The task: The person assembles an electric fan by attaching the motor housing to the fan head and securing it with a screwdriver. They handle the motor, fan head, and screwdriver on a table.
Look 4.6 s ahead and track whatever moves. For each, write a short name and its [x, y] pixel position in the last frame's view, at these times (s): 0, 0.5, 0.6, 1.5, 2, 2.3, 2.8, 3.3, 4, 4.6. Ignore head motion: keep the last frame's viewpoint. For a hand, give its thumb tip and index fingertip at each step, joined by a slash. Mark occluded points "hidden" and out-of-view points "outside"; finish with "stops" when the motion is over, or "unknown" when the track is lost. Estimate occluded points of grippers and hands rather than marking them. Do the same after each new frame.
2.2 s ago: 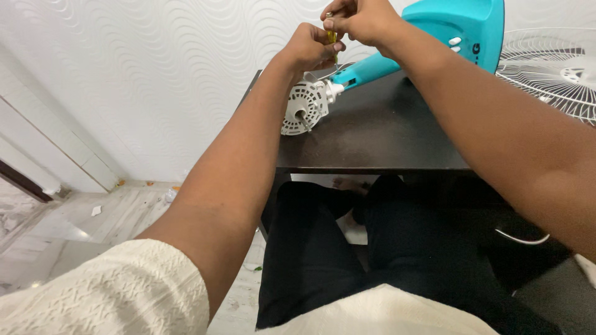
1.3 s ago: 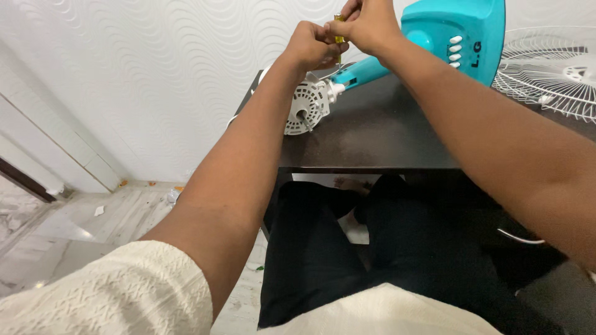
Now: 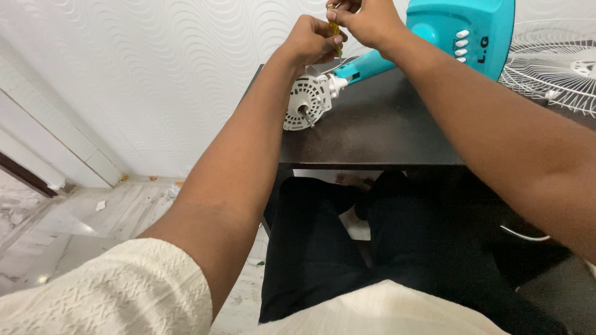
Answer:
teal table fan body with white motor: [387, 60] [387, 60] [387, 60] [387, 60] [387, 60] [387, 60] [403, 50] [404, 45] [405, 48] [407, 55]
small yellow screwdriver: [335, 33] [337, 36] [336, 36] [335, 35] [339, 34] [340, 36] [390, 97] [363, 106] [372, 104] [381, 105]
left hand: [342, 38]/[343, 41] [347, 41]/[334, 47] [345, 42]/[337, 47] [337, 47]/[340, 40] [344, 44]/[346, 38] [349, 50]/[344, 39] [343, 86]/[332, 69] [343, 78]/[336, 62] [344, 79]/[338, 61] [287, 71]/[246, 85]
right hand: [330, 14]/[334, 9] [331, 18]/[336, 12] [330, 20]/[337, 15] [324, 16]/[335, 18] [333, 17]/[336, 16] [335, 15]/[339, 17] [379, 78]/[376, 81] [350, 89]/[350, 86] [369, 76]/[373, 74] [370, 57]/[370, 70]

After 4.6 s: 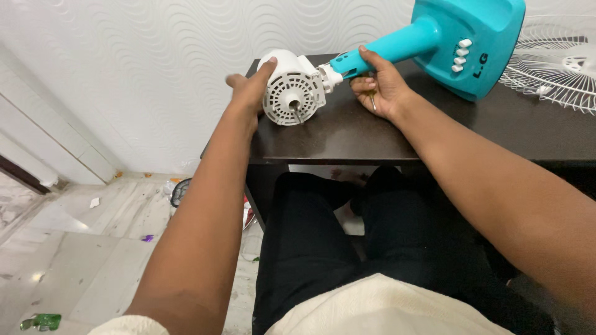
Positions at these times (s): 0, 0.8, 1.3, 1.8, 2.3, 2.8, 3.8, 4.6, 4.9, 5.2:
small yellow screwdriver: [372, 98] [368, 96] [367, 98] [366, 99] [376, 98] [407, 81] [375, 61] [381, 73] stops
left hand: [274, 63]/[233, 78] [289, 60]/[254, 53] [290, 56]/[267, 51] [294, 57]/[267, 57] [370, 45]/[366, 19] [410, 92]/[407, 66] [378, 62]/[374, 61] [390, 77]/[383, 71] stops
right hand: [360, 48]/[360, 61] [360, 48]/[357, 62] [360, 49]/[356, 64] [361, 49]/[353, 67] [368, 54]/[365, 73] [419, 65]/[414, 50] [401, 76]/[396, 73] [488, 36]/[477, 35] [578, 6]/outside [561, 50]/[555, 47]

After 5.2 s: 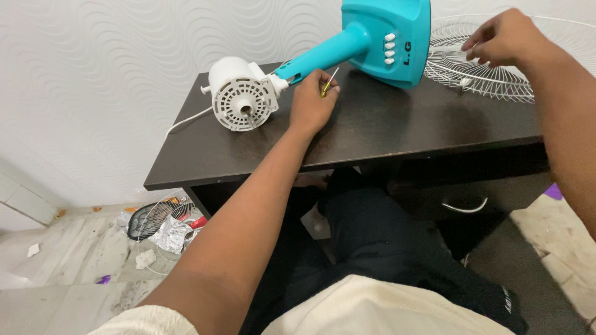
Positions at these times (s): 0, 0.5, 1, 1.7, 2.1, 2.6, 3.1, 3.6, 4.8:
small yellow screwdriver: [329, 84] [329, 84] [331, 84] [424, 112] [453, 90] [467, 82] [456, 86] [447, 92] [339, 95]
white wire fan grille: [494, 58] [494, 58] [500, 51] [500, 49] [509, 43] [521, 39] [511, 44] [504, 50] [490, 57]
left hand: [336, 88]/[329, 85] [338, 90]/[331, 86] [338, 90]/[331, 87] [429, 120]/[431, 105] [451, 92]/[453, 65] [466, 87]/[457, 85] [450, 89]/[446, 90] [437, 98]/[439, 94] [341, 98]/[341, 88]
right hand: [472, 53]/[468, 51] [455, 87]/[474, 72] [471, 82]/[480, 66] [482, 74]/[491, 65] [480, 65]/[490, 55] [486, 63]/[493, 54] [478, 70]/[484, 62] [474, 81]/[475, 72] [404, 80]/[422, 66]

